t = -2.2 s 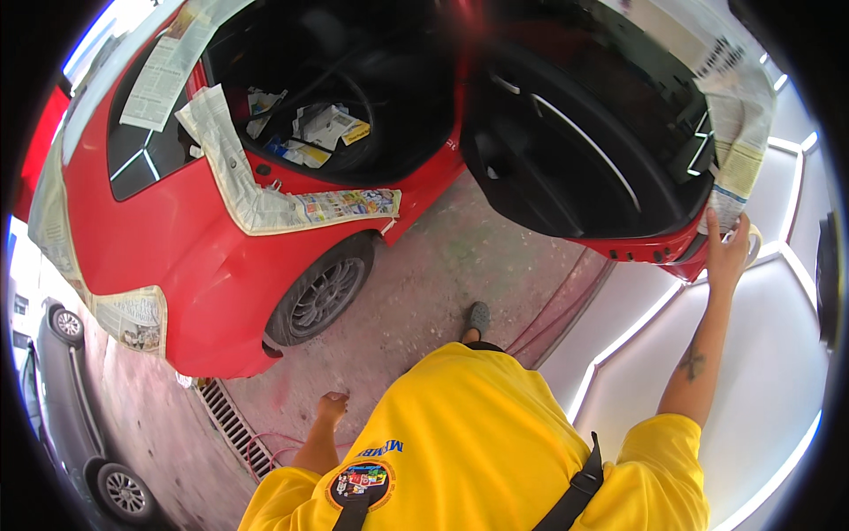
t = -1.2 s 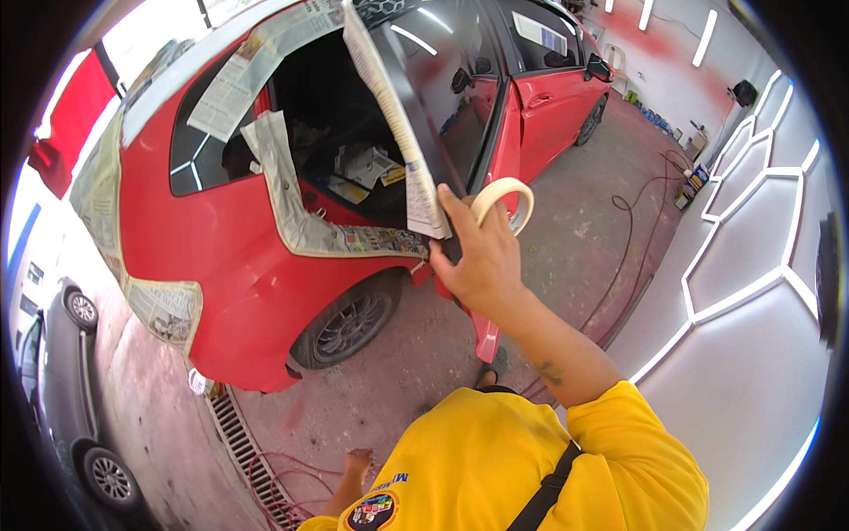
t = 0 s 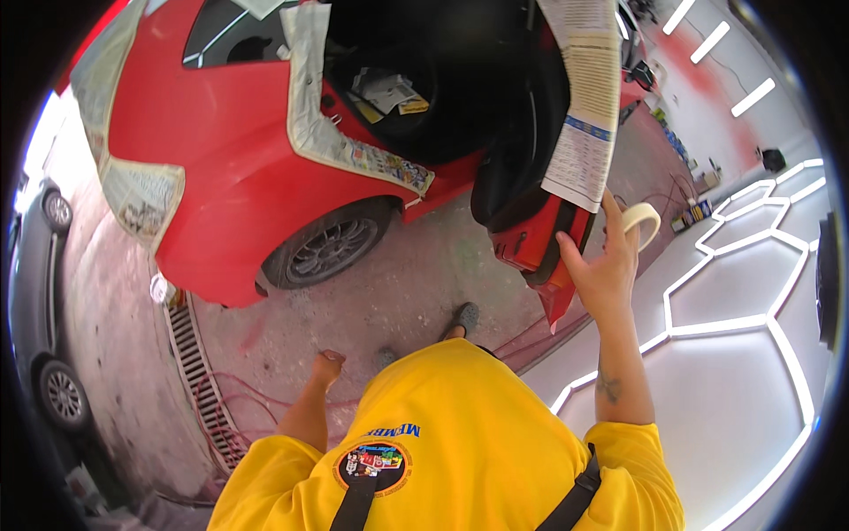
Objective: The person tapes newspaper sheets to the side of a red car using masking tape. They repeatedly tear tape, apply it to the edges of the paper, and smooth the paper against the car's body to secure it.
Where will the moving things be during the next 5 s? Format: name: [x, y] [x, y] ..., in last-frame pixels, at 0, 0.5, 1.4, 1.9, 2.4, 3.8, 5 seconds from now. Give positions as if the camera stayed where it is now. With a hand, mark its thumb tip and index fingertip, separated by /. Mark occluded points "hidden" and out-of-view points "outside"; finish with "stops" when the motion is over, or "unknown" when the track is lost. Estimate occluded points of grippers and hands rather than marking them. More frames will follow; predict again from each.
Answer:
red rear car door: [544, 173] [516, 172] [497, 102] stops
roll of masking tape: [637, 227] [584, 237] [594, 251] [624, 207] hidden [628, 118] hidden
newspaper strip with a purple advert: [603, 23] [603, 23] [603, 23] [603, 23] [603, 23] [608, 31] [669, 155]
left hand: [341, 357]/[338, 360] [352, 360]/[347, 361] [437, 302]/[439, 312] [514, 231]/[506, 240] [574, 32]/[563, 31] [589, 4]/[583, 3] [700, 194]/[694, 198]
right hand: [563, 237]/[600, 184] [516, 268]/[540, 204] [581, 251]/[576, 246] [612, 206]/[612, 207] [616, 286]/[616, 290] [624, 119]/[621, 118] [777, 245]/[773, 252]

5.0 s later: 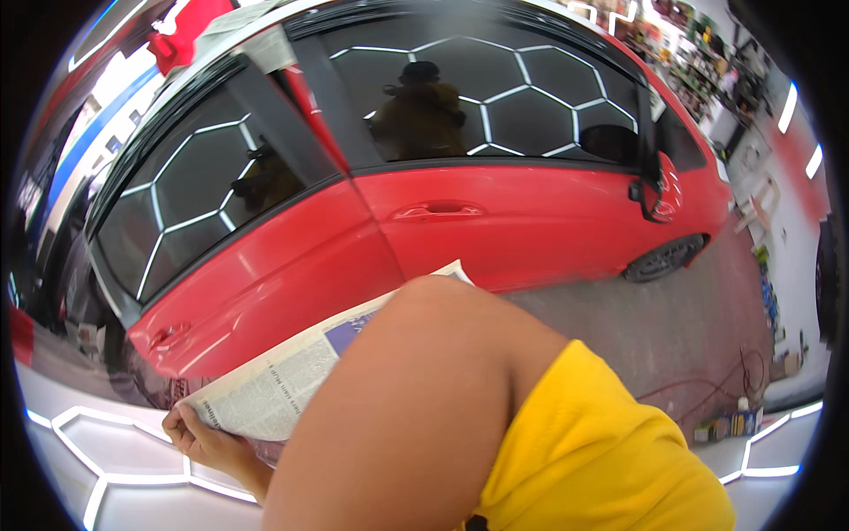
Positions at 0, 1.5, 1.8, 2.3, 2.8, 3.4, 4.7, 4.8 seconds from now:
red rear car door: [245, 239] [245, 239] [245, 239] [198, 246] [229, 311] [469, 313] [350, 309] [350, 309]
roll of masking tape: hidden [191, 265] [172, 261] [120, 277] [124, 387] outside hidden hidden
newspaper strip with a purple advert: [312, 358] [146, 357] [108, 348] [107, 297] [135, 284] [150, 288] [215, 329] [229, 329]
left hand: [178, 405]/[186, 406] [140, 387]/[127, 382] [113, 362]/[109, 356] [117, 303]/[115, 296] [141, 275]/[140, 271] [152, 285]/[152, 282] [171, 328]/[169, 325] [183, 330]/[182, 325]
right hand: outside [195, 308]/[181, 284] [176, 284]/[171, 256] [140, 285]/[119, 253] [154, 362]/[141, 362] outside [258, 331]/[266, 329] [277, 326]/[285, 326]

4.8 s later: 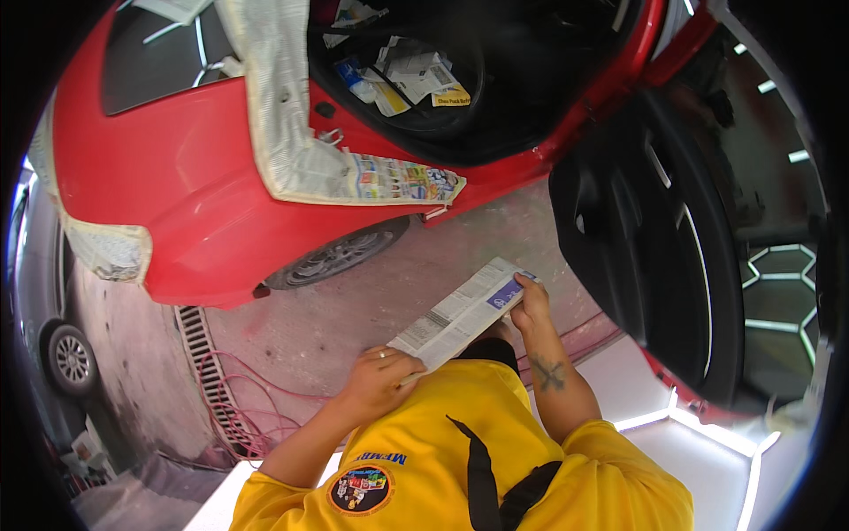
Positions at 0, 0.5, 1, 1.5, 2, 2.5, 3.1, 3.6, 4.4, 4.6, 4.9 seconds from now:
roll of masking tape: hidden [577, 165] [520, 168] [492, 198] [477, 196] [467, 195] [462, 193] stops
newspaper strip with a purple advert: [460, 316] [542, 191] [483, 167] [492, 186] [487, 196] [480, 196] stops
left hand: [418, 376]/[420, 371] [495, 274]/[484, 252] [460, 190]/[450, 190] [458, 207]/[453, 209] [448, 204]/[443, 204] [441, 209]/[435, 207] [440, 207]/[435, 206] [439, 207]/[432, 205] [439, 207]/[429, 208] stops
right hand: [515, 274]/[515, 269] [549, 175]/[549, 154] [502, 173]/[484, 165] [473, 206]/[466, 206] [463, 209]/[458, 208] [459, 210]/[447, 208] [455, 208]/[441, 208] stops

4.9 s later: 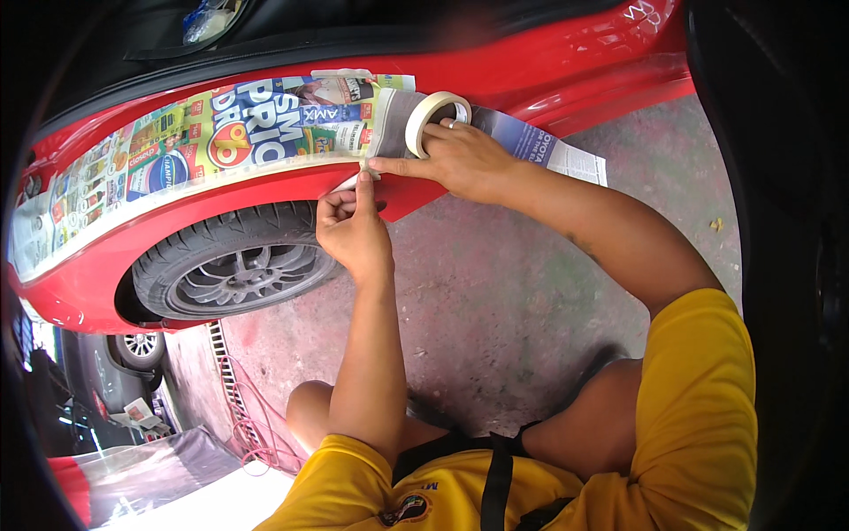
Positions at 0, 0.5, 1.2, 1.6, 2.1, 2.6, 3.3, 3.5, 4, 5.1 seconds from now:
roll of masking tape: [438, 125] [462, 121] [466, 134] [464, 136] [463, 136] [495, 116] [476, 114] [483, 117] [485, 115] hidden
newspaper strip with a purple advert: [491, 129] [505, 130] [505, 133] [507, 133] [505, 129] [529, 110] [526, 99] [527, 91] [524, 93] [506, 101]
left hand: [363, 173]/[357, 193] [361, 189]/[361, 175] [367, 191]/[388, 160] [365, 193]/[386, 165] [387, 200]/[401, 166] [399, 202]/[410, 163] [415, 206]/[426, 168] [419, 208]/[430, 165] [405, 118]/[402, 95] [449, 198]/[442, 152]
right hand: [435, 160]/[375, 170] [455, 167]/[405, 161] [468, 180]/[420, 170] [465, 183]/[418, 174] [461, 173]/[415, 171] [491, 153]/[442, 162] [476, 156]/[438, 157] [477, 156]/[438, 155] [480, 153]/[437, 156] [603, 59]/[605, 66]

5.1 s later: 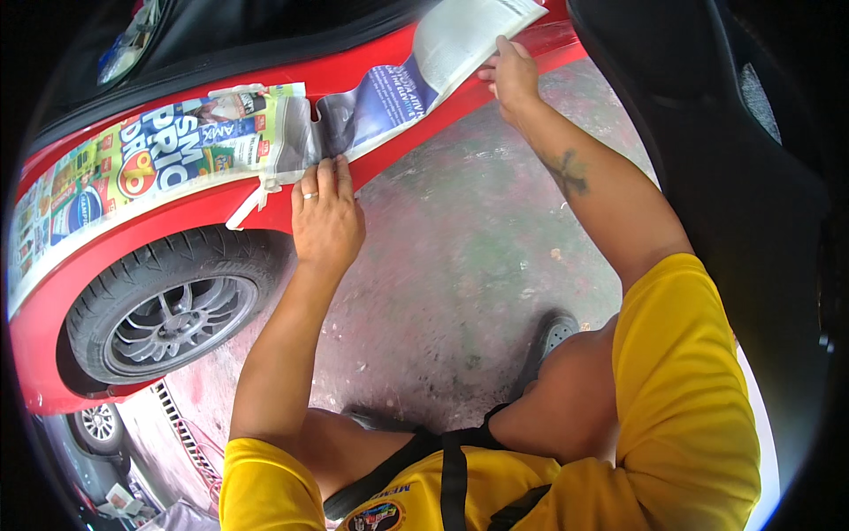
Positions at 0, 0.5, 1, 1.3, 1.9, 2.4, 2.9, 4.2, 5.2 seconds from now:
roll of masking tape: hidden [549, 69] [545, 73] [543, 72] [542, 71] [550, 73] [550, 70] [572, 81] [551, 95]
newspaper strip with a purple advert: [395, 96] [396, 87] [403, 80] [400, 84] [397, 85] [397, 86] [402, 87] [400, 94] [413, 87]
left hand: [352, 201]/[339, 156] [355, 207]/[335, 160] [379, 202]/[350, 155] [395, 190]/[381, 137] [390, 186]/[379, 132] [388, 185]/[389, 127] [391, 183]/[390, 127] unknown
right hand: [488, 39]/[491, 46] [509, 48]/[521, 46] [506, 47]/[518, 44] [505, 48]/[516, 45] [501, 48]/[515, 45] [503, 50]/[516, 52] [505, 50]/[519, 50] [539, 50]/[547, 55] [525, 58]/[551, 69]

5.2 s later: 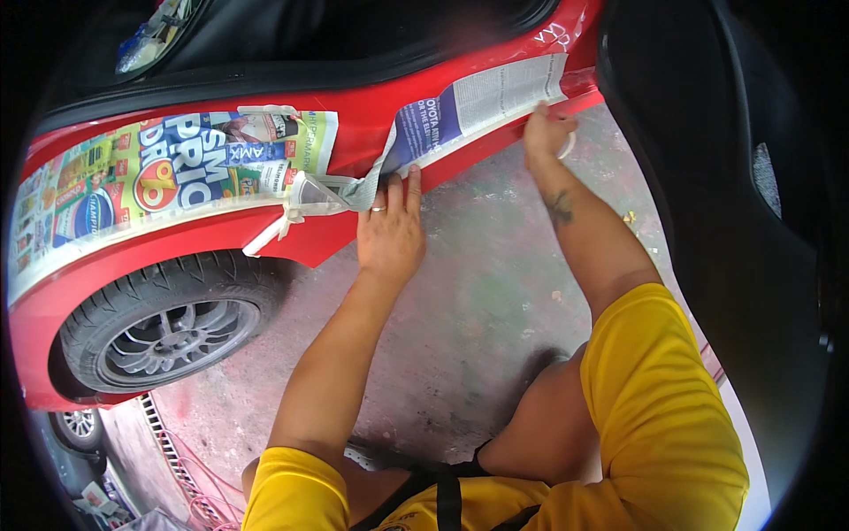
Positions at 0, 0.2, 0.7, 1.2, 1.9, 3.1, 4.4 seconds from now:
roll of masking tape: [560, 141] [538, 148] [601, 144] [525, 149] [397, 256] [380, 301] [387, 279]
left hand: [411, 220]/[412, 167] [405, 222]/[405, 168] [404, 227]/[403, 171] [394, 233]/[388, 181] [353, 308]/[345, 289] [358, 303]/[347, 288] [351, 285]/[341, 291]
right hand: [538, 103]/[561, 114] [499, 110]/[533, 112] [552, 101]/[588, 97] [481, 167]/[482, 126] [406, 285]/[382, 213] [383, 321]/[332, 264] [370, 282]/[349, 242]

